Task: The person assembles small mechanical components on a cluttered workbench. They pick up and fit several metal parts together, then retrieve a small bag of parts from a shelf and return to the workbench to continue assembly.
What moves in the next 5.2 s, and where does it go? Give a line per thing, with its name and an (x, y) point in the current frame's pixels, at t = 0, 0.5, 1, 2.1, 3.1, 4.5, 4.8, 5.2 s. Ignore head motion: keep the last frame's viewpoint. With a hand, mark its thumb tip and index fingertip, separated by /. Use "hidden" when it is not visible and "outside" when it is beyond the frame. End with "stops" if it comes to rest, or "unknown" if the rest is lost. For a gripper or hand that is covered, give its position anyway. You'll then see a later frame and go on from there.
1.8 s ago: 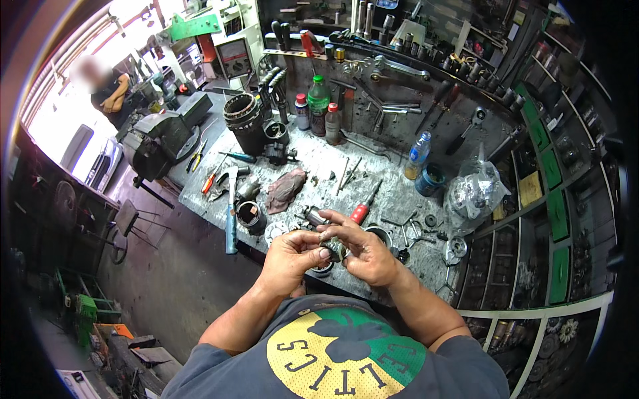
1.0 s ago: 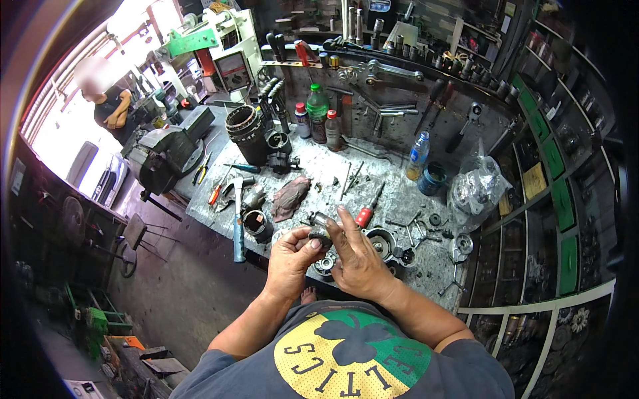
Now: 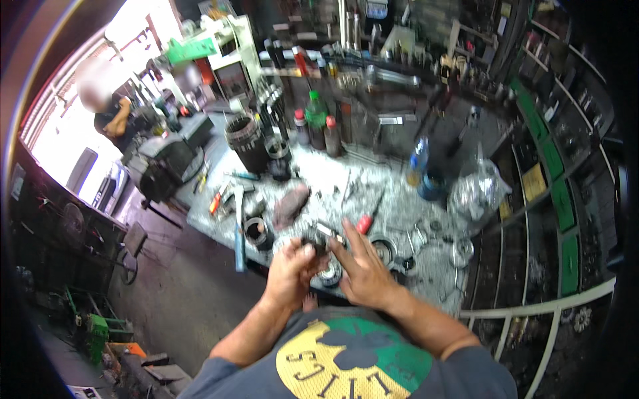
small dark toothed drive gear: (315, 242) (338, 251) (323, 247) (325, 252) (338, 249) (329, 260) (327, 271) (320, 255)
left hand: (309, 248)/(311, 239) (336, 252)/(336, 245) (323, 250)/(322, 239) (320, 254)/(324, 256) (330, 250)/(337, 243) (326, 264)/(328, 258) (324, 268)/(329, 264) (314, 256)/(321, 257)
right hand: (346, 272)/(331, 233) (360, 266)/(337, 242) (357, 267)/(345, 227) (339, 295)/(327, 241) (362, 257)/(348, 228) (384, 223)/(398, 176) (347, 306)/(324, 256) (331, 309)/(326, 254)

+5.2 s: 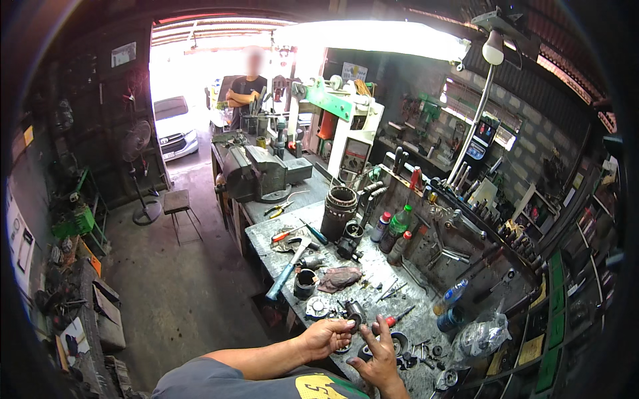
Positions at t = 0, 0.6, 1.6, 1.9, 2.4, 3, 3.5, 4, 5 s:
small dark toothed drive gear: (353, 323) (361, 310) (357, 315) (358, 315) (359, 315) (373, 316) (392, 344) (391, 341) (393, 347)
left hand: (349, 321)/(353, 325) (352, 309)/(353, 311) (350, 313)/(349, 313) (353, 315)/(353, 315) (355, 315)/(354, 315) (369, 316)/(368, 317) (383, 345)/(385, 336) (386, 343)/(387, 335) (389, 350)/(391, 336)
right hand: (341, 364)/(365, 322) (339, 347)/(373, 307) (360, 341)/(378, 310) (352, 343)/(371, 311) (349, 346)/(371, 312) (360, 341)/(392, 301) (444, 366)/(482, 356) (421, 378)/(456, 365) (419, 364)/(444, 342)

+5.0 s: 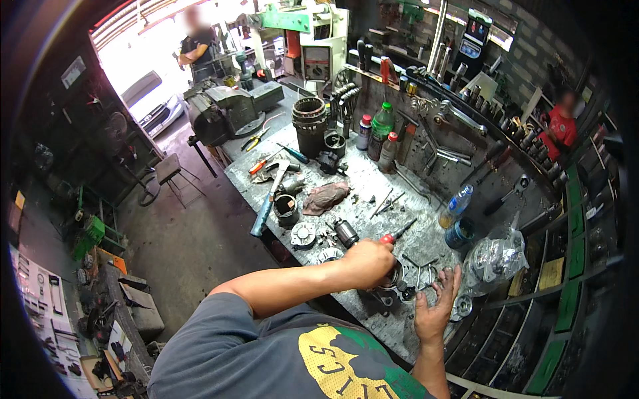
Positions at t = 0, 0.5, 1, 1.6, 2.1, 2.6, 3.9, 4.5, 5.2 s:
dirty reddish rag: (326, 198) (338, 199) (360, 225) (295, 208) (296, 195) (314, 200) (308, 211) (335, 221) (301, 174)
left hand: (385, 278)/(386, 261) (332, 206)/(335, 197) (348, 238)/(368, 216) (294, 213)/(298, 203) (294, 203)/(280, 171) (292, 184)/(333, 193) (297, 194)/(318, 198) (332, 213)/(346, 209) (293, 183)/(293, 165)
right hand: (420, 295)/(447, 268) (388, 260)/(424, 239) (373, 216)/(353, 205) (386, 250)/(387, 221) (299, 232)/(280, 186) (296, 231)/(317, 199) (323, 240)/(325, 220) (309, 241)/(321, 219) (422, 301)/(435, 295)

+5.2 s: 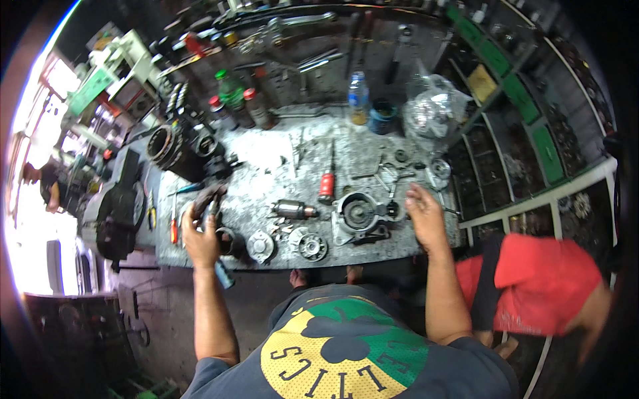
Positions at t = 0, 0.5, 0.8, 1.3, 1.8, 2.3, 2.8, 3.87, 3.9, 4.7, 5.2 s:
round ribbed aluminium cover plate: (310, 245) (310, 245) (303, 241) (332, 237) (356, 216) (351, 218) (352, 208) (363, 214) stops
cast metal starter motor housing: (362, 215) (362, 215) (362, 215) (362, 215) (362, 215) (369, 218) (360, 227) (364, 233) (364, 234) (366, 234) (378, 229)
left hand: (210, 217)/(194, 204) (283, 256)/(276, 246) (263, 261)/(259, 251) (287, 253)/(287, 240) (330, 211)/(333, 200) (310, 235)/(318, 226) (363, 218)/(327, 181) (342, 238)/(381, 202) (340, 236)/(382, 203) (333, 227)/(381, 214) (353, 239)/(375, 196)
right hand: (406, 200)/(410, 185) (378, 225)/(371, 203) (306, 267)/(305, 234) (336, 263)/(343, 223) (358, 244)/(363, 196) (385, 226)/(380, 199) (378, 271)/(364, 240) (377, 257)/(368, 239) (376, 257)/(367, 239) (357, 251)/(358, 253) (385, 229)/(384, 217)

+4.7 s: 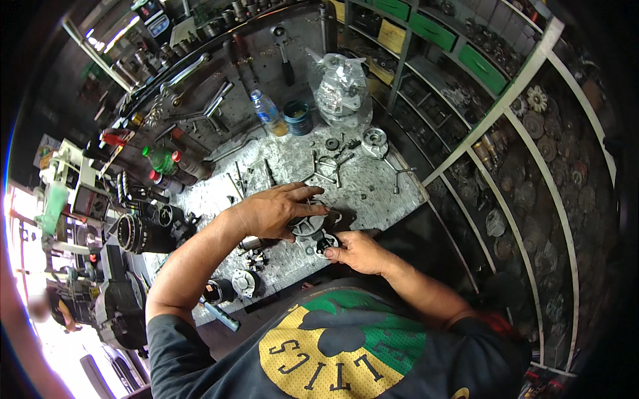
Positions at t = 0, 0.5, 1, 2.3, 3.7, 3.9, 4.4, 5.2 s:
round ribbed aluminium cover plate: (309, 219) (311, 219) (311, 218) (317, 212) (311, 219) (315, 218) (329, 207) (315, 217)
cast metal starter motor housing: (321, 233) (329, 224) stops
small metal bolt: hidden hidden hidden (249, 177) (364, 171) (333, 167) (326, 174) (309, 191)
left hand: (290, 240)/(326, 209) (311, 243)/(313, 196) (316, 237)/(315, 194) (321, 236)/(322, 195) (315, 241)/(312, 198) (318, 237)/(316, 195) (324, 217)/(325, 194) (320, 239)/(305, 192)
right hand: (322, 251)/(326, 252) (340, 220)/(337, 208) (327, 220)/(326, 214) (255, 177)/(248, 176) (363, 173)/(372, 174) (335, 169)/(330, 167) (244, 247)/(241, 248) (312, 193)/(306, 186)

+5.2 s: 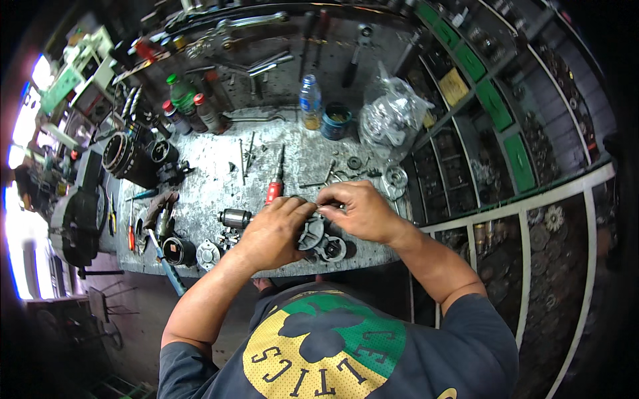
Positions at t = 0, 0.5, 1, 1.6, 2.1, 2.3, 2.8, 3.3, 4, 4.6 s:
left hand: (305, 253)/(313, 204) (295, 253)/(306, 202) (305, 252)/(306, 197) (301, 246)/(308, 199) (300, 249)/(302, 197) stops
right hand: (321, 211)/(319, 201) (324, 218)/(319, 215) (322, 213)/(322, 207) (327, 212)/(332, 207) (325, 215)/(330, 208) (326, 214)/(330, 212) (323, 215)/(332, 215) (316, 213)/(325, 208) (322, 215)/(327, 210) (322, 216)/(327, 215)

